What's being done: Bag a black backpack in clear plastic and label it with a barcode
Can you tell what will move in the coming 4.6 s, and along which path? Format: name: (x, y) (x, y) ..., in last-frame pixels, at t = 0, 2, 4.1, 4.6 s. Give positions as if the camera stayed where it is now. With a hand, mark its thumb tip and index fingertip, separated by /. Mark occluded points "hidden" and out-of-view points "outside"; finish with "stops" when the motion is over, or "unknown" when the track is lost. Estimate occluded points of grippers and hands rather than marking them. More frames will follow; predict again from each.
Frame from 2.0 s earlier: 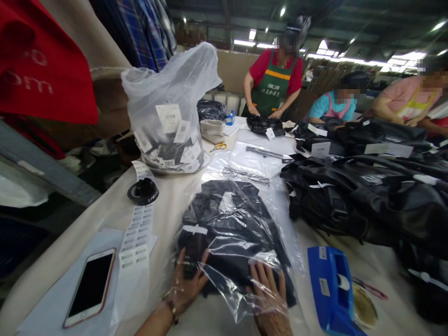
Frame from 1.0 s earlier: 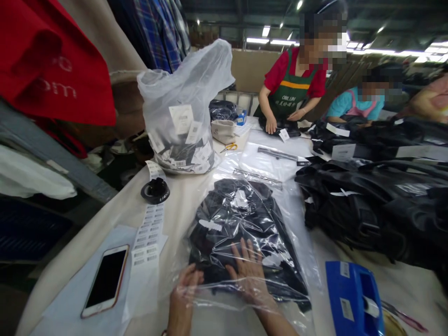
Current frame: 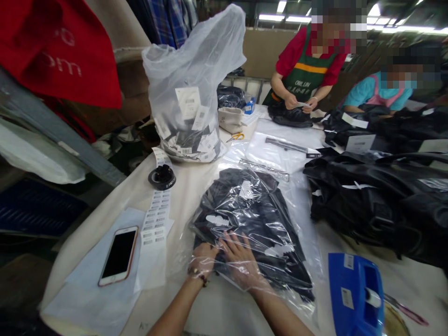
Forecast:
black backpack: (248, 231) (250, 219) (240, 222) (238, 218)
clear plastic bag: (248, 236) (248, 222) (241, 226) (238, 224)
left hand: (217, 245)/(215, 255) (200, 253)/(201, 259) (230, 265)/(234, 246) (233, 263)/(234, 240)
right hand: (226, 256)/(218, 241) (237, 252)/(222, 221) (226, 263)/(221, 245) (272, 291)/(270, 289)

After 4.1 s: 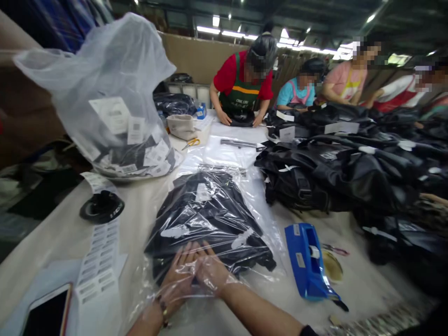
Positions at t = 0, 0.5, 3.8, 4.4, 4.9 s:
black backpack: (204, 229) (203, 225) (211, 231) (210, 226) (209, 221)
left hand: (201, 278)/(202, 255) (205, 273)/(202, 249) (194, 234)/(189, 214) (200, 255)/(200, 235) (205, 262)/(199, 236)
right hand: (194, 278)/(186, 260) (245, 284)/(244, 282) unknown

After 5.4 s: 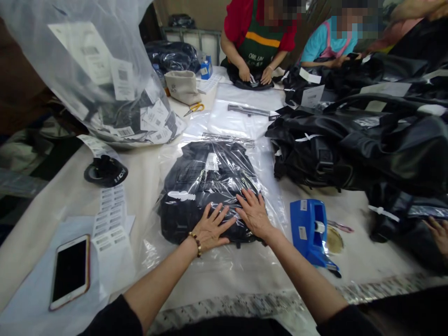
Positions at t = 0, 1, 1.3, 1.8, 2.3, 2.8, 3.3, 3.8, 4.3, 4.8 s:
left hand: (230, 242)/(237, 220) (228, 248)/(236, 219) (224, 248)/(236, 220) (228, 249)/(237, 222) (211, 270)/(213, 253) (205, 247)/(201, 254) (219, 249)/(218, 242) (232, 238)/(225, 245) (231, 233)/(225, 241) (231, 232)/(225, 240)
right hand: (239, 210)/(238, 197) (238, 275)/(230, 270) (260, 277)/(245, 263) (255, 257)/(254, 259) (259, 250)/(257, 257) (257, 242)/(264, 247) (257, 241)/(264, 245) (258, 240)/(266, 245) (287, 239)/(286, 241) (340, 260)/(339, 256)

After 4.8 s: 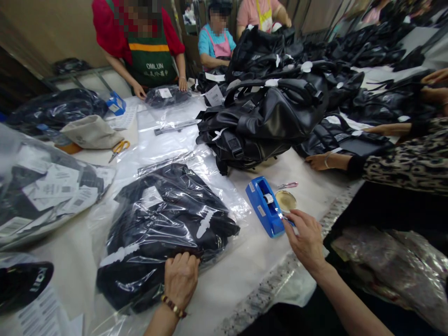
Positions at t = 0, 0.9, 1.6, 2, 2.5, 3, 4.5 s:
strip of clear tape: (283, 217) (296, 242) (242, 249) (215, 252) (213, 250) hidden hidden
left hand: (195, 257)/(194, 269) (195, 258)/(194, 268) (196, 259)/(197, 267) (197, 259)/(197, 266) (196, 259)/(198, 266) (197, 259)/(198, 266) outside
right hand: (283, 221)/(284, 217) (299, 244)/(298, 245) (264, 272)/(268, 279) (219, 252)/(222, 256) (220, 247)/(219, 244) (225, 235)/(228, 235) (213, 258)/(218, 257)

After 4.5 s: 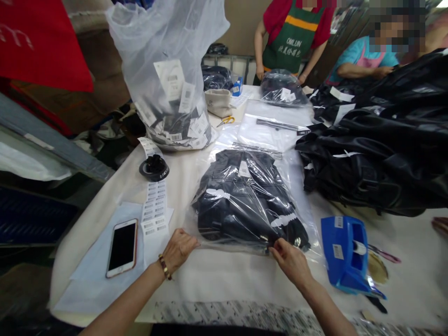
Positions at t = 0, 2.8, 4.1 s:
left hand: (198, 242)/(192, 248) (200, 233)/(194, 239) (204, 234)/(198, 237)
right hand: (272, 248)/(276, 252) (255, 286)/(255, 293) (212, 236)/(210, 243)

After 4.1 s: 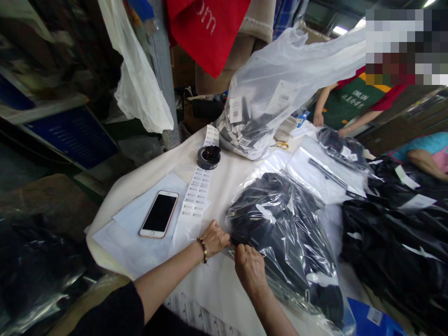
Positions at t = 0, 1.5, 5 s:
left hand: (231, 242)/(223, 242) (230, 240)/(222, 243) (280, 252)/(278, 230)
right hand: (243, 251)/(238, 257) (253, 247)/(256, 255) unknown

